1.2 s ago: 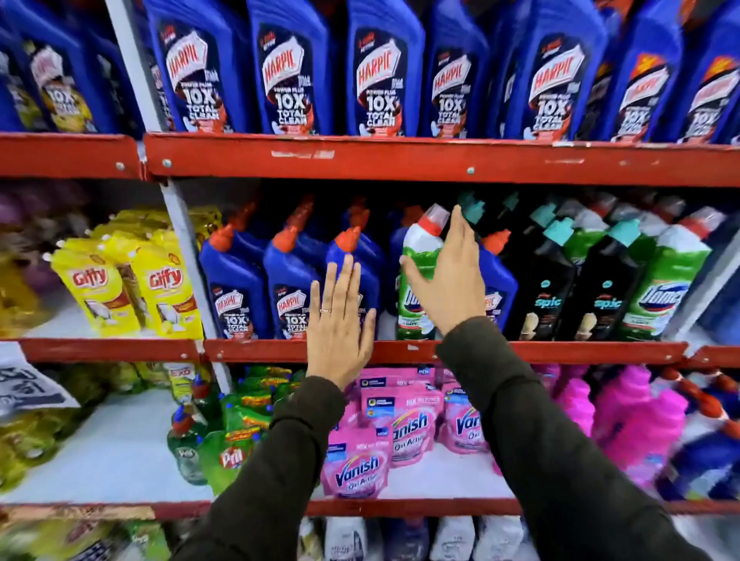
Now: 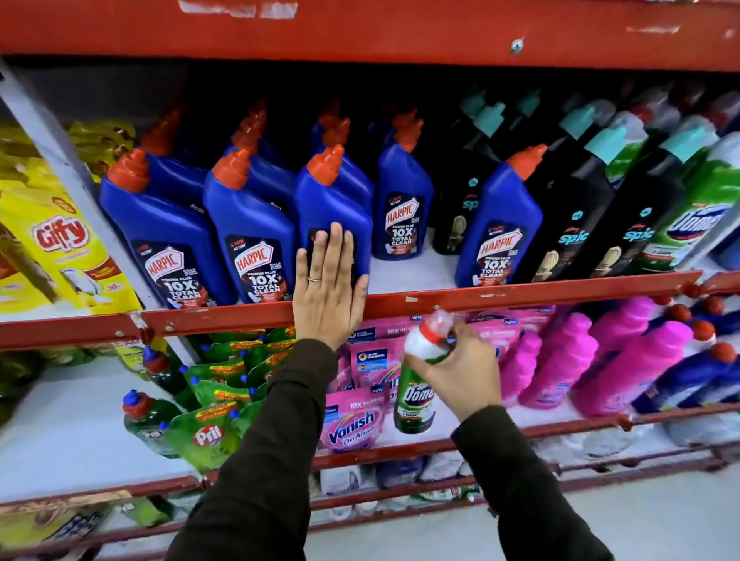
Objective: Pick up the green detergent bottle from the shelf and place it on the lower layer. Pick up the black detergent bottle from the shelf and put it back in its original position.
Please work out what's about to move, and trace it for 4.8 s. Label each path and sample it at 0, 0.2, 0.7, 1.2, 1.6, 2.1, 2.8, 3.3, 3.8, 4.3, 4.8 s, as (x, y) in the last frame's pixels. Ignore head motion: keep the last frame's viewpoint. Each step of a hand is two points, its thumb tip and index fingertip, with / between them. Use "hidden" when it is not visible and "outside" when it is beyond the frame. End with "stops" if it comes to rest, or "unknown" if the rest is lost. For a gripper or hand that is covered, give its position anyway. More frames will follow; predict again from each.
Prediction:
green Domex detergent bottle: (420, 376) (414, 396) (417, 401) stops
blue Harpic bottle with orange cap: (499, 226) (499, 226) (499, 226) (495, 220) (460, 222) (407, 230) (413, 231) stops
black Spic detergent bottle with teal cap: (639, 211) (639, 211) (639, 211) (639, 211) (639, 211) (639, 211) (645, 201) (668, 191) (530, 211) (485, 217) (488, 219)
right hand: (403, 358)/(432, 332) (397, 387)/(423, 359) (395, 399)/(429, 352) (472, 211)/(534, 179) (437, 199)/(484, 184) (373, 215)/(423, 186) (635, 176)/(704, 163) (665, 162)/(729, 150) (530, 165)/(580, 154) (469, 183)/(519, 163) (424, 284)/(478, 262)

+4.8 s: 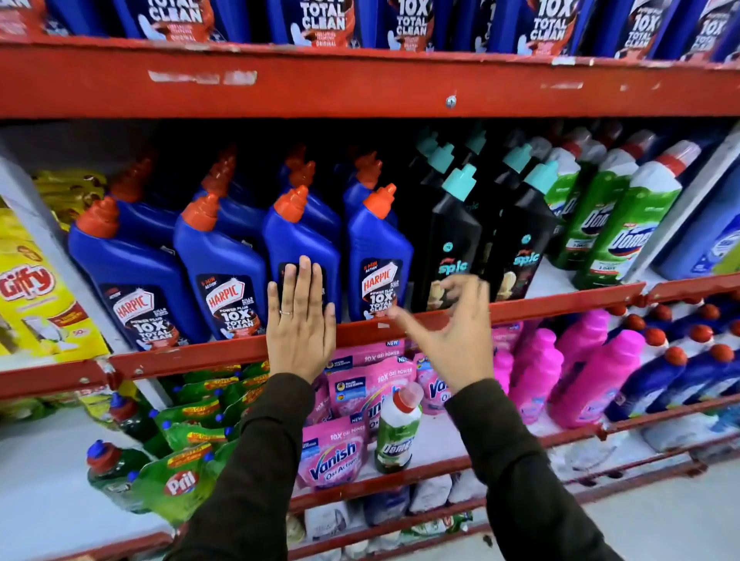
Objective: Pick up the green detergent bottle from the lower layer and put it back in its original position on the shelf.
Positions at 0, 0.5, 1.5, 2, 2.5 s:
green Domex detergent bottle: (398, 429) (403, 429) (598, 223) (583, 226) (602, 214)
right hand: (391, 310)/(441, 287) (383, 417)/(417, 390) (585, 190)/(647, 175) (575, 201)/(633, 167) (553, 248)/(586, 213)

